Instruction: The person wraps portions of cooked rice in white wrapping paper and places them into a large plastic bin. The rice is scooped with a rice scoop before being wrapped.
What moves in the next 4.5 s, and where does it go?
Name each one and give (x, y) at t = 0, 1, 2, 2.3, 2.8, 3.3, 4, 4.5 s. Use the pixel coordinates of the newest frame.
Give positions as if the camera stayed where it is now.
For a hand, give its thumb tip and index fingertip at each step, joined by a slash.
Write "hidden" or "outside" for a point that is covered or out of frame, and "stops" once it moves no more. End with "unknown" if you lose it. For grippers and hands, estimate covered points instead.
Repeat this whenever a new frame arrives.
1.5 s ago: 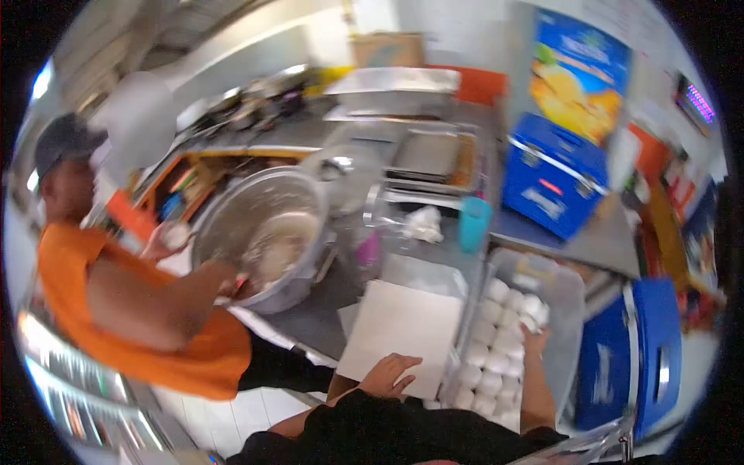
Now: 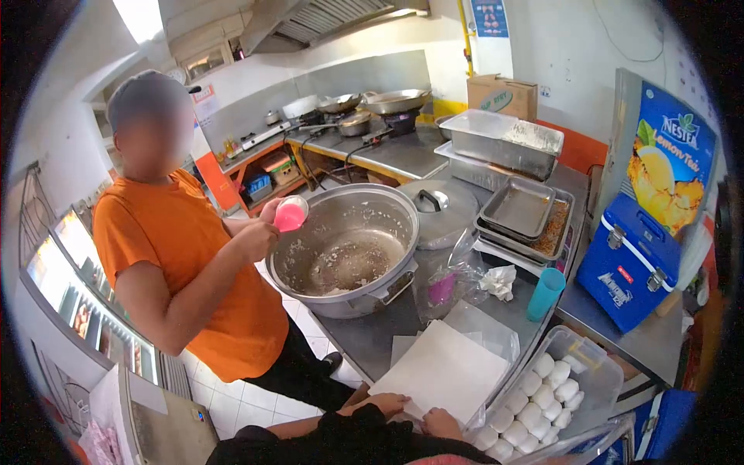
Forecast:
white wrapping paper sheet: (442, 372) (433, 387) (430, 387) (431, 388) (435, 390) (434, 391) (434, 376) (439, 371)
left hand: (393, 410)/(402, 407) (405, 413)/(405, 403) (403, 406)/(404, 402) (402, 404)/(404, 400) (388, 404)/(390, 397) (389, 399)/(391, 396) (409, 379)/(410, 371) (423, 405)/(433, 392)
right hand: (424, 425)/(425, 421) (424, 418)/(430, 417) (432, 417)/(434, 414) (431, 416)/(435, 414) (433, 429)/(431, 426) (433, 431)/(431, 426) (457, 409)/(472, 401) (481, 392)/(489, 385)

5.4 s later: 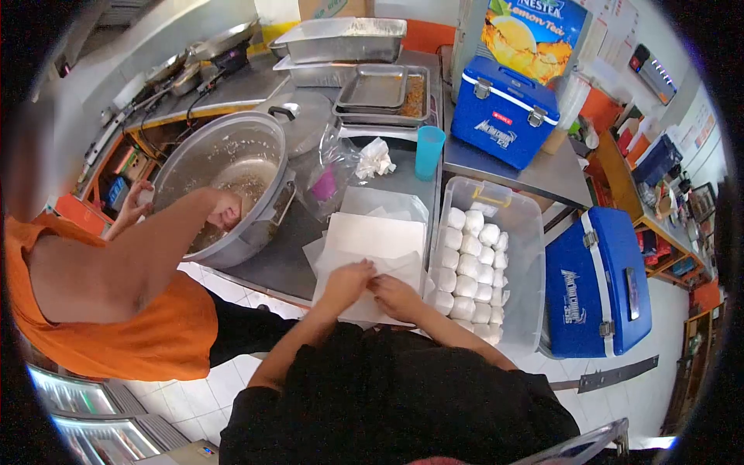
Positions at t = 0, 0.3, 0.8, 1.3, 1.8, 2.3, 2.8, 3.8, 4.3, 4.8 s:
white wrapping paper sheet: (372, 273) (373, 273) (370, 275) (373, 270) (372, 272) (377, 270) (395, 276) (375, 280) (490, 268) (486, 226)
molded portion of cooked rice: hidden hidden hidden (370, 246) (349, 252) (281, 284) (264, 338) (391, 266) (537, 216) (507, 179)
left hand: (366, 277)/(370, 270) (367, 292)/(373, 273) (357, 295)/(359, 275) (352, 267)/(350, 262) (353, 274)/(352, 273) (359, 279)/(358, 274) (379, 285)/(376, 279) (384, 291)/(354, 268) (365, 304)/(361, 294) (340, 319)/(337, 315)
right hand: (381, 296)/(371, 286) (425, 273)/(421, 259) (388, 295)/(386, 284) (390, 275)/(393, 260) (391, 278)/(392, 274) (394, 277)/(392, 265) (405, 266)/(399, 255) (395, 278)/(390, 268) (504, 261)/(499, 269) (488, 216)/(501, 228)

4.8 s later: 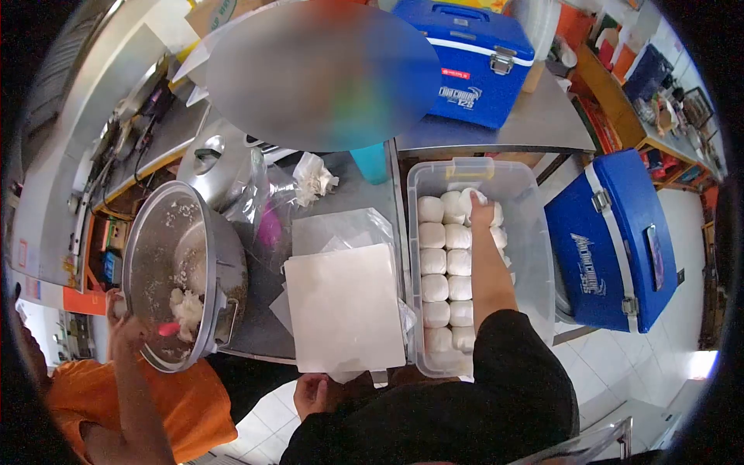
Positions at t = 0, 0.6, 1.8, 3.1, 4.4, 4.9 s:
left hand: (323, 381)/(319, 377) (337, 365)/(334, 360) (341, 363)/(339, 355) (336, 363)/(334, 360) (319, 363)/(315, 358) (317, 362)/(313, 358)
right hand: (471, 192)/(491, 199) (495, 299)/(502, 289) (369, 369)/(366, 360) (362, 356)/(363, 352) (367, 356)/(367, 351) (370, 362)/(367, 356)

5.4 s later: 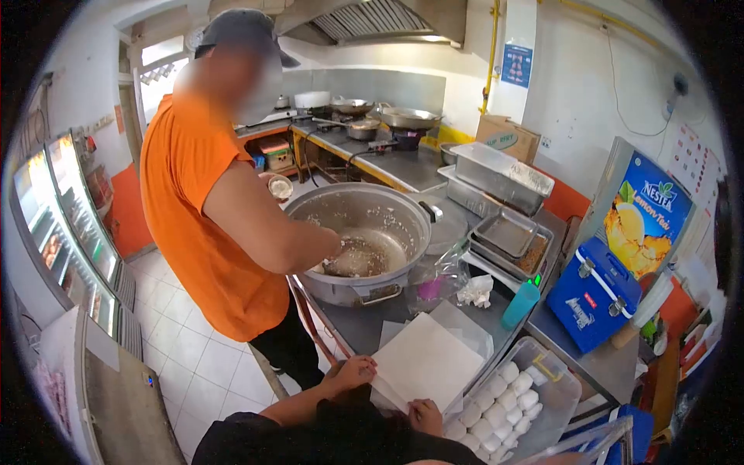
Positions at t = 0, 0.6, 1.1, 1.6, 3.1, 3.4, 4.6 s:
left hand: (374, 375)/(373, 372) (373, 376)/(374, 373) (372, 376)/(373, 373) (371, 377)/(373, 374) (367, 375)/(370, 372) (378, 359)/(378, 356) (421, 383)/(435, 367)
right hand: (411, 410)/(412, 404) (410, 410)/(412, 405) (409, 410)/(412, 405) (411, 409)/(411, 405) (411, 411)/(413, 405) (423, 399)/(423, 393) (471, 356)/(481, 352)

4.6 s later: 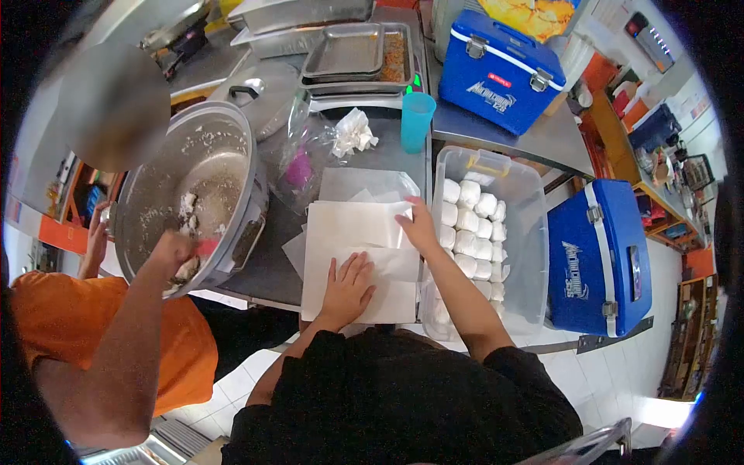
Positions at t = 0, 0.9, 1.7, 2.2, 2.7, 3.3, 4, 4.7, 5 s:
white wrapping paper sheet: (366, 239) (366, 258) (366, 258) (368, 260) (391, 274) (409, 307) (495, 289) hidden hidden
molded portion of cooked rice: hidden hidden (366, 258) (368, 260) (390, 274) (409, 307) (495, 289) hidden hidden
left hand: (370, 288)/(369, 261) (364, 277)/(369, 264) (345, 261)/(344, 253) (348, 265)/(348, 261) (367, 277)/(369, 269) (414, 318)/(394, 300) (359, 337)/(358, 334) (348, 332)/(347, 328) (339, 324)/(340, 314)
right hand: (399, 216)/(406, 202) (402, 276)/(403, 258) (387, 264)/(389, 249) (386, 267)/(390, 263) (407, 274)/(391, 269) (427, 293)/(406, 291) (490, 286)/(498, 271) (485, 273)/(489, 270) (484, 274)/(490, 273)

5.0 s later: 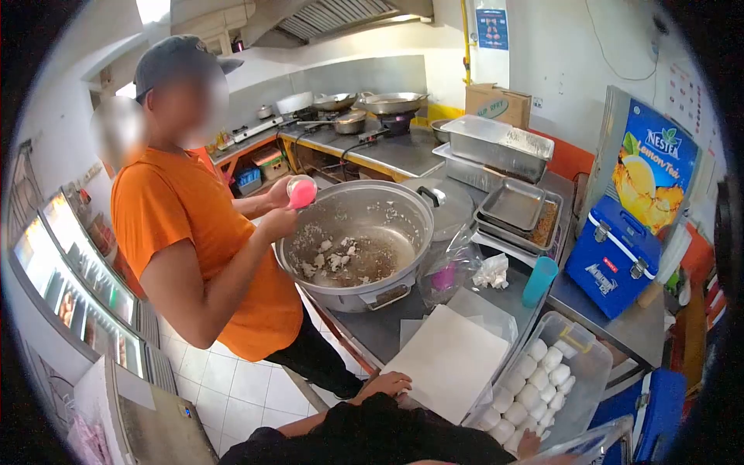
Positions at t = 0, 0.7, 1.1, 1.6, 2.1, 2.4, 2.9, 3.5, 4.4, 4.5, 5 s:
white wrapping paper sheet: (445, 362) (446, 354) (450, 353) (450, 358) (451, 358) (453, 356) (452, 353) (456, 350) (458, 357) (458, 356) (454, 368)
left hand: (404, 393)/(411, 386) (408, 388)/(408, 383) (409, 388)/(409, 381) (406, 384)/(408, 381) (411, 383)/(408, 381) (413, 376)/(408, 372) (422, 341)/(418, 339) (437, 381)/(449, 366) (452, 347)/(454, 345) (452, 350)/(451, 350) (437, 376)/(449, 360)
right hand: (526, 430)/(531, 433) (435, 404)/(440, 397) (433, 397)/(442, 396) (441, 394)/(445, 394) (437, 395)/(445, 396) (445, 391)/(450, 393) (470, 374)/(478, 375) (475, 393)/(480, 388) (437, 379)/(438, 367) (434, 379)/(437, 363) (491, 378)/(500, 365)

